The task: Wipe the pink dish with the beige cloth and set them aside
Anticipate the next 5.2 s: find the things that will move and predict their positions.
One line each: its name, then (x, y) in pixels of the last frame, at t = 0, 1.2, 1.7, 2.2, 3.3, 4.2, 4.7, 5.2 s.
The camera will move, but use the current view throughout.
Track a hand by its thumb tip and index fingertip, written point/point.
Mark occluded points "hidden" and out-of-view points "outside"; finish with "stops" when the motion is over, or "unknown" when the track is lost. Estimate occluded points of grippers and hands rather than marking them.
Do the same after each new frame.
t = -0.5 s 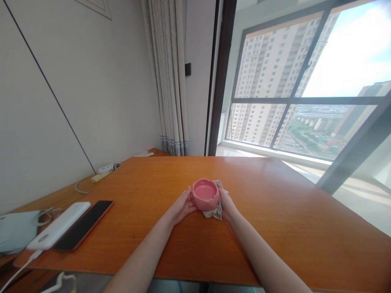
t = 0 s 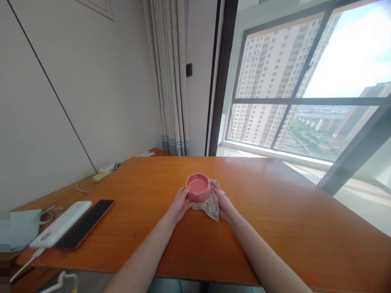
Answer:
pink dish: (198, 188) (242, 185) hidden hidden (269, 194) stops
beige cloth: (210, 204) (204, 210) (204, 210) (204, 208) (202, 192) stops
left hand: (191, 187)/(193, 187) (201, 197)/(202, 198) (201, 198)/(202, 199) (210, 224)/(210, 220) (171, 186)/(169, 183) (180, 199)/(184, 198) (182, 197)/(178, 196) (181, 195)/(178, 189)
right hand: (210, 187)/(207, 187) (244, 183)/(239, 186) unknown

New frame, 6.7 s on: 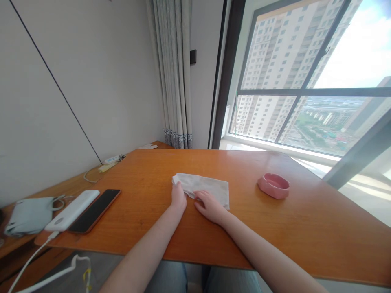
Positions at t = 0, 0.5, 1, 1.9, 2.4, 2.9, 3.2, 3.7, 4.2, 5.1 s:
beige cloth: (203, 188) (196, 187) (200, 187) (201, 187) (201, 187) (201, 188) (202, 190) (201, 191) (272, 207) (303, 221)
left hand: (180, 183)/(179, 175) (184, 177)/(183, 167) (208, 200)/(212, 187) (208, 196)/(209, 189) (207, 197)/(206, 199) (212, 207)/(216, 204) (193, 185)/(192, 181) (194, 191)/(189, 184) (198, 196)/(198, 189) (200, 200)/(201, 199)
right hand: (197, 203)/(193, 200) (200, 200)/(204, 189) (213, 190)/(211, 182) (211, 196)/(207, 191) (212, 198)/(211, 197) (216, 198)/(216, 197) (212, 192)/(216, 193) (209, 191)/(212, 186) (286, 201)/(285, 187) (203, 200)/(198, 200)

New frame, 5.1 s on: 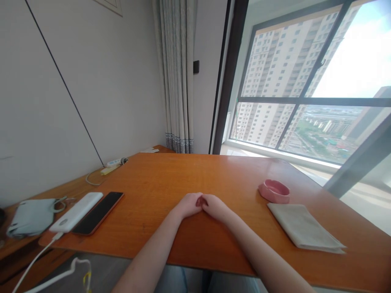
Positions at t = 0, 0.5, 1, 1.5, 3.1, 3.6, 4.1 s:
pink dish: (274, 192) (274, 192) (274, 192) (274, 192) (268, 189) (199, 199) (137, 179)
beige cloth: (303, 226) (303, 226) (303, 226) (303, 226) (303, 226) (303, 226) (295, 221)
left hand: (202, 205)/(202, 203) (199, 202)/(199, 204) (199, 203)/(200, 204) (199, 203)/(199, 204) (202, 201)/(205, 199) (197, 213)/(197, 210) (141, 188)/(139, 184)
right hand: (205, 204)/(200, 205) (201, 202)/(198, 205) (201, 202)/(198, 205) (201, 202)/(198, 205) (260, 195)/(268, 197) (205, 215)/(205, 199) (290, 213)/(293, 208)

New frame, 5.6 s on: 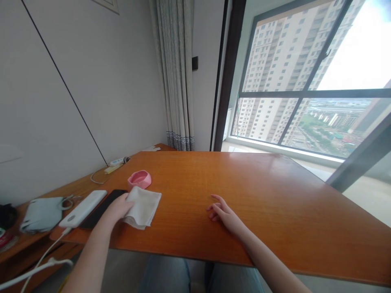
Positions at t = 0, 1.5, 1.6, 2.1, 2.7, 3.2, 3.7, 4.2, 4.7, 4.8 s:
right hand: (212, 203)/(212, 196) (212, 195)/(205, 189) stops

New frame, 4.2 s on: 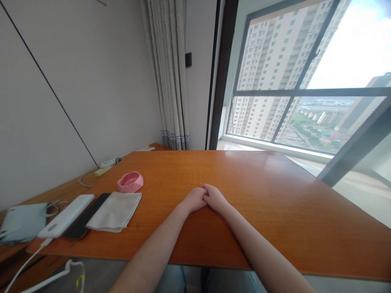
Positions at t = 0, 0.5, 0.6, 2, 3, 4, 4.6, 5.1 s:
pink dish: (130, 181) (130, 181) (130, 181) (173, 172) (202, 191) (203, 192) (202, 198) (200, 192)
beige cloth: (115, 211) (115, 211) (115, 211) (115, 211) (115, 211) (155, 188) (210, 179) (207, 188)
left hand: (207, 201)/(210, 198) (207, 201)/(211, 198) (208, 200)/(211, 198) (177, 182)/(176, 183) (206, 204)/(205, 200) (154, 180)/(151, 178) (203, 169)/(202, 167) (195, 185)/(193, 189)
right hand: (205, 196)/(199, 192) (205, 196)/(199, 192) (205, 196)/(199, 192) (208, 182)/(206, 178) (211, 186)/(205, 180) (209, 179)/(208, 176) (217, 175)/(210, 174) (210, 194)/(208, 196)

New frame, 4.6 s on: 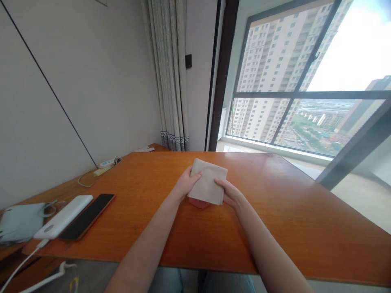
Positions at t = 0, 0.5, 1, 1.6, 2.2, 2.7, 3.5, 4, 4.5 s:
pink dish: (200, 200) (198, 194) (197, 180) (191, 183) (191, 180) stops
beige cloth: (208, 181) (204, 190) (206, 181) (197, 185) stops
left hand: (201, 171)/(200, 169) (193, 187)/(191, 190) (195, 180)/(190, 174) (187, 177)/(184, 171) (189, 182)/(186, 171) (196, 183)/(192, 176) (194, 182)/(190, 173) (189, 177)/(189, 174) (191, 180)/(189, 178)
right hand: (215, 177)/(208, 176) (208, 196)/(206, 198) (198, 193)/(197, 192) stops

